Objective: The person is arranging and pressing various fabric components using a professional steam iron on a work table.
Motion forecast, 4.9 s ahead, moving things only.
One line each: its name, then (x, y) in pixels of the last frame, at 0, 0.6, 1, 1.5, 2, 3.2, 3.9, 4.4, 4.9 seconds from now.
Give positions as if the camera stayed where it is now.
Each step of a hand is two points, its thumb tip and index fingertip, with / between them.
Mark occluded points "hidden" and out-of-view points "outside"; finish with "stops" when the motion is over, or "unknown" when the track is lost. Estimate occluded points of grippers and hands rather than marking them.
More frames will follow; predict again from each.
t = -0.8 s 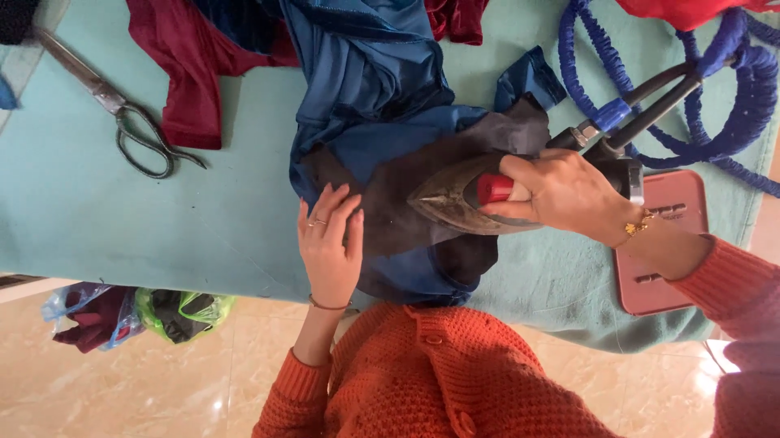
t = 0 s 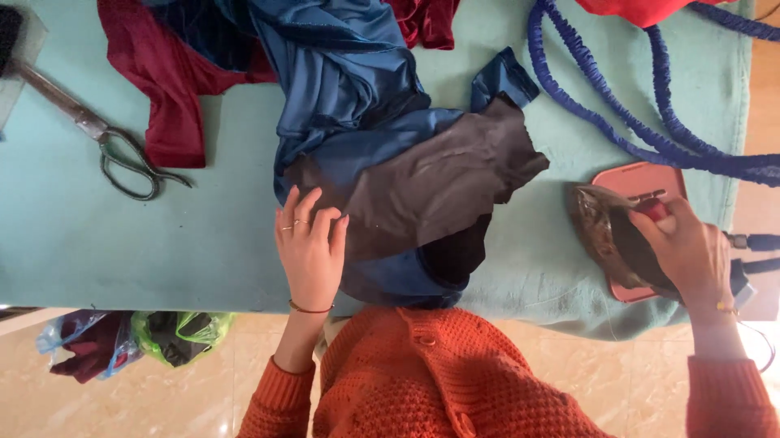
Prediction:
black pressing cloth: (433, 183) (544, 137) (597, 109) stops
blue velvet garment: (353, 122) (369, 145) (368, 144) (382, 145) (382, 143) (333, 98) (374, 190) (396, 200) (374, 181)
left hand: (343, 216)/(337, 221) (441, 215)/(441, 196) (408, 222)/(402, 182) (410, 213)/(402, 166) (393, 211)/(386, 169) (290, 149)/(246, 90) (303, 212)/(294, 206) (275, 295)/(294, 294) (245, 69)/(227, 52)
right hand: (635, 217)/(662, 210) (545, 157)/(559, 130) (463, 247)/(474, 227) (452, 303)/(466, 290) (457, 303)/(462, 280) (422, 153)/(461, 104) (475, 216)/(474, 217) (543, 236)/(541, 232) (481, 208)/(490, 194)

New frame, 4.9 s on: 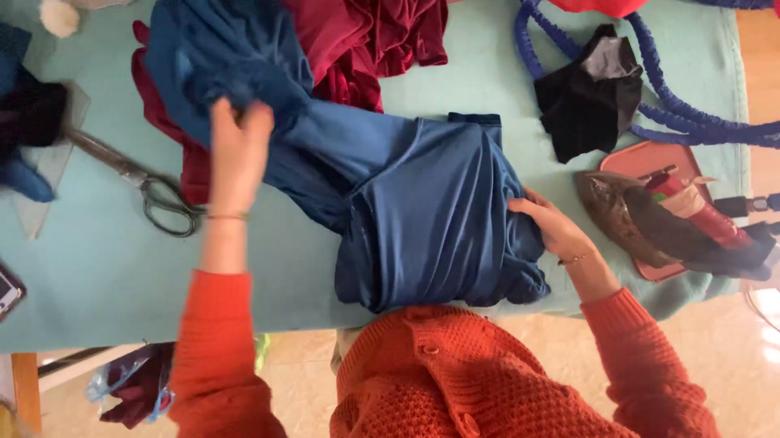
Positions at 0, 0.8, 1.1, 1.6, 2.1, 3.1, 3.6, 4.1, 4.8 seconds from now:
blue velvet garment: (390, 189) (403, 196) (395, 189) (410, 196) (417, 205) (406, 181) (406, 200) (397, 207) (387, 224)
tan pressing cushion: hidden hidden (479, 130) (479, 130) (479, 130) (479, 130) (479, 130) (479, 130) (482, 196)
left hand: (267, 105)/(250, 93) (405, 168)/(395, 174) (371, 183)/(360, 184) (449, 286)/(435, 276) (406, 282)/(393, 272) (381, 69)/(386, 67) (460, 145)/(458, 152) (458, 176)/(464, 156) (476, 146)/(481, 125)
right hand: (493, 201)/(500, 188) (483, 108)/(479, 106) (498, 158)/(514, 130) (524, 272)/(522, 261) (548, 321)/(538, 318) (546, 250)/(550, 246) (519, 274)/(535, 243) (523, 234)/(510, 236) (491, 233)/(487, 209)

